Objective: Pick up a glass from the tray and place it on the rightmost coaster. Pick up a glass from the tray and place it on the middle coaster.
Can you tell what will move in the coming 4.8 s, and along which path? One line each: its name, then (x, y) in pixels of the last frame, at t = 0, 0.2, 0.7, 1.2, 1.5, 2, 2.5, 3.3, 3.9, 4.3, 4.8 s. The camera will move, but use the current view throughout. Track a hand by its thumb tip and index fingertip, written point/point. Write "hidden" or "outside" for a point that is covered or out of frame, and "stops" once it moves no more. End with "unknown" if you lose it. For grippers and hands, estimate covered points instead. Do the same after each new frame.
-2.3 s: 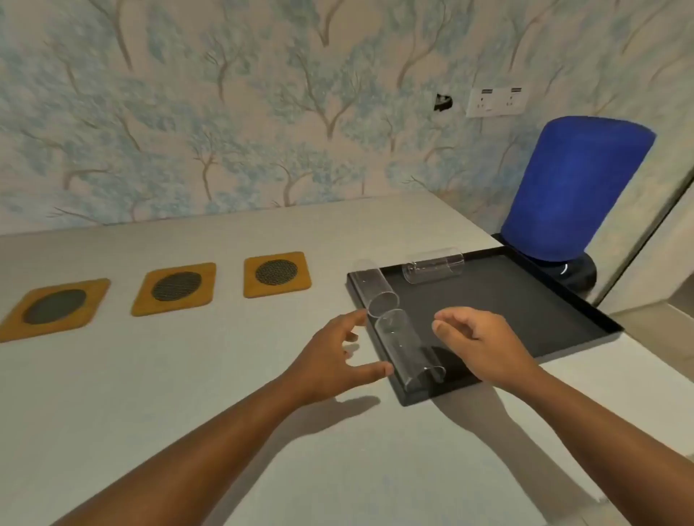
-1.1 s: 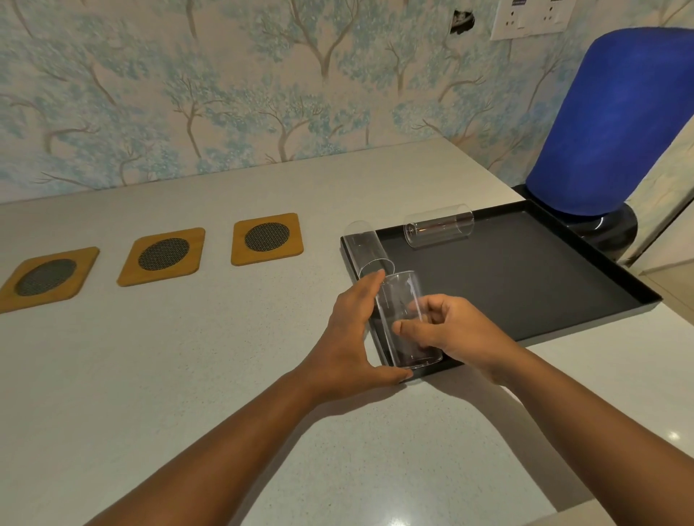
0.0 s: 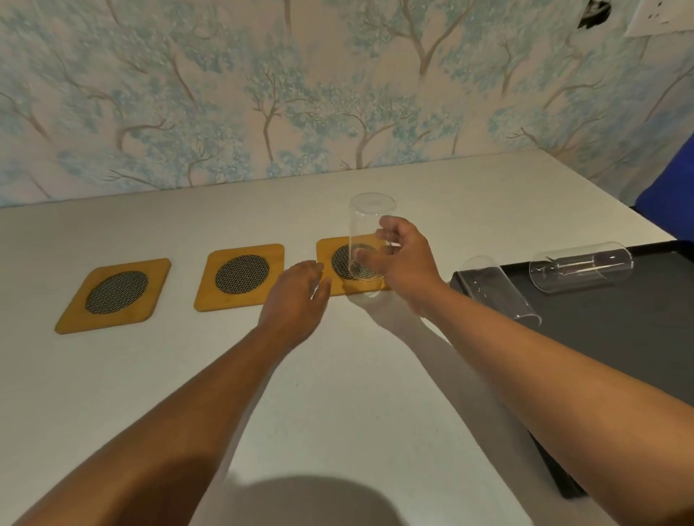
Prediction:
clear drinking glass: (371, 241) (358, 234) stops
clear drinking glass: (499, 294) (499, 294) (499, 294) (499, 294) (499, 294) (499, 294) (499, 294) (495, 301) (512, 278) (412, 271) (261, 260)
left hand: (327, 281)/(323, 273) (328, 286)/(325, 285) (328, 288)/(324, 281) (328, 287)/(324, 278) (329, 286)/(324, 279) (329, 286)/(324, 278) (331, 289)/(327, 275) (510, 353)/(479, 344) (484, 335)/(470, 334) (314, 327)/(327, 325) (192, 316)/(191, 301)
right hand: (354, 252)/(378, 222) (342, 249)/(368, 217) (342, 247)/(367, 218) (342, 248)/(367, 219) (342, 249)/(367, 219) (344, 251)/(369, 221) (355, 250)/(386, 211) (491, 280)/(503, 296) (508, 272)/(512, 278) (404, 286)/(411, 263) (242, 284)/(265, 245)

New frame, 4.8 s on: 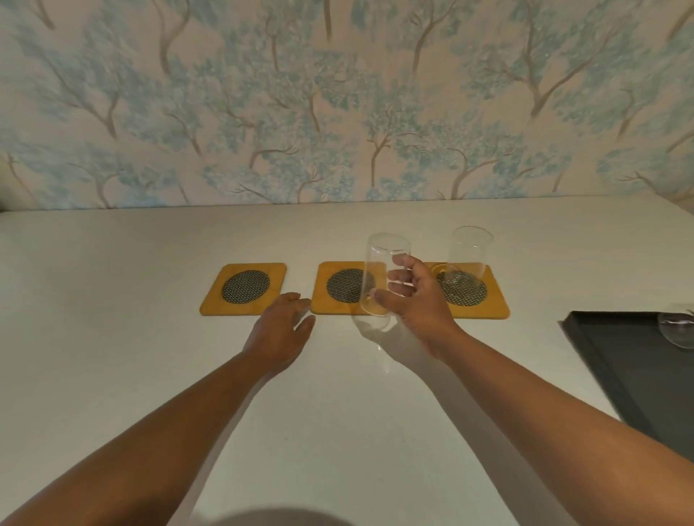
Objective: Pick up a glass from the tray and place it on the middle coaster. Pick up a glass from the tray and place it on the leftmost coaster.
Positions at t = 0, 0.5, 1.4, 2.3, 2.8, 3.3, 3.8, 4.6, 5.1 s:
clear drinking glass: (384, 274) (352, 263) stops
clear drinking glass: (679, 326) (679, 326) (679, 326) (679, 326) (679, 326) (679, 326) outside (668, 310) (453, 300)
left hand: (311, 316)/(309, 303) (316, 309)/(316, 302) (317, 309)/(316, 302) (318, 307)/(317, 302) (318, 306)/(316, 308) (531, 325)/(527, 328) (620, 354)/(591, 321) (576, 356)/(563, 331) (368, 352)/(374, 348)
right hand: (369, 294)/(388, 262) (339, 280)/(361, 248) (338, 290)/(365, 251) (334, 287)/(372, 245) (365, 292)/(391, 250) (554, 309)/(553, 282) outside outside/(689, 290) (463, 342)/(464, 282)

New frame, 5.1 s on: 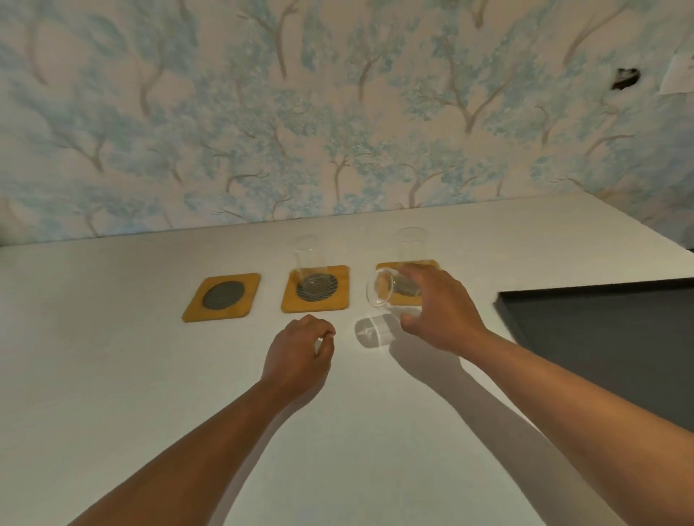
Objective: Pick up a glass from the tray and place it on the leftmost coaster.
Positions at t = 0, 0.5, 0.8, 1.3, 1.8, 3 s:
clear drinking glass: (396, 287) (268, 288) (245, 281) (230, 273) (224, 274) (202, 274)
left hand: (326, 335)/(332, 332) (195, 327)/(200, 319) (194, 321)/(195, 315) (197, 321)/(195, 310) (198, 321)/(196, 310) (208, 319)/(199, 286)
right hand: (401, 319)/(400, 270) (245, 313)/(258, 276) (221, 299)/(236, 273) (205, 286)/(232, 260) (209, 296)/(234, 264) (226, 292)/(252, 246)

